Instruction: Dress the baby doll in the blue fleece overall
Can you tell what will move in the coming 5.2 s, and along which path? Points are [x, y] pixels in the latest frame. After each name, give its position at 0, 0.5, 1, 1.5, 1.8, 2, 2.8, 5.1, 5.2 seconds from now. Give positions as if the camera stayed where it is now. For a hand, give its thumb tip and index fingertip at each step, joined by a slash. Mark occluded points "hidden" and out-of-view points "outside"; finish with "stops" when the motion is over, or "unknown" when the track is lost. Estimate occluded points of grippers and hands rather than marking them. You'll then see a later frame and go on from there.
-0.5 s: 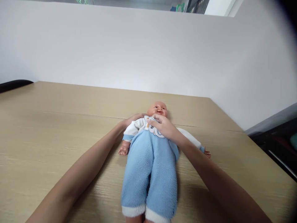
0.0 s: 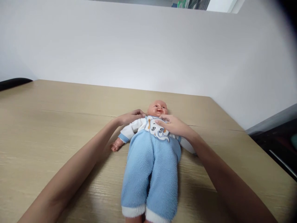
left hand: [146, 117]/[145, 117] [133, 135]/[137, 122] [138, 130]/[136, 130] [137, 134]/[136, 138] [138, 132]/[136, 136] [138, 135]/[134, 141] [153, 128]/[153, 127] [174, 124]/[169, 125] [172, 121]/[167, 123]
right hand: [155, 121]/[158, 125] [155, 121]/[158, 126] [155, 121]/[155, 124] [153, 120]/[152, 122] [154, 120]/[155, 122] [154, 120]/[154, 122] [199, 157]/[199, 144] unknown

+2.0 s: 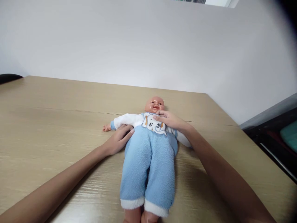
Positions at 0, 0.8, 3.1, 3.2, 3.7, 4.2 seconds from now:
left hand: [135, 131]/[132, 137] [151, 124]/[151, 123] [172, 120]/[167, 121] [169, 117]/[165, 119] [162, 113]/[162, 111] [161, 115]/[162, 113]
right hand: [152, 116]/[151, 118] [196, 151]/[195, 138] unknown

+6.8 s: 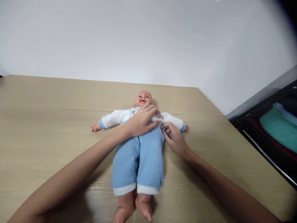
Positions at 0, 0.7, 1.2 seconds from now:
left hand: [160, 120]/[158, 118] [128, 123]/[123, 128] [136, 116]/[136, 114]
right hand: [162, 130]/[162, 130] [148, 122]/[154, 126] [175, 130]/[176, 120]

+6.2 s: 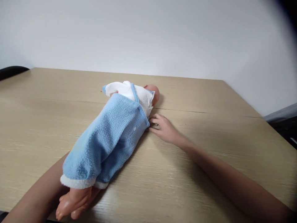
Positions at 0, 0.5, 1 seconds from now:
right hand: [147, 129]/[147, 128] [161, 136]/[164, 136] [183, 142]/[196, 147]

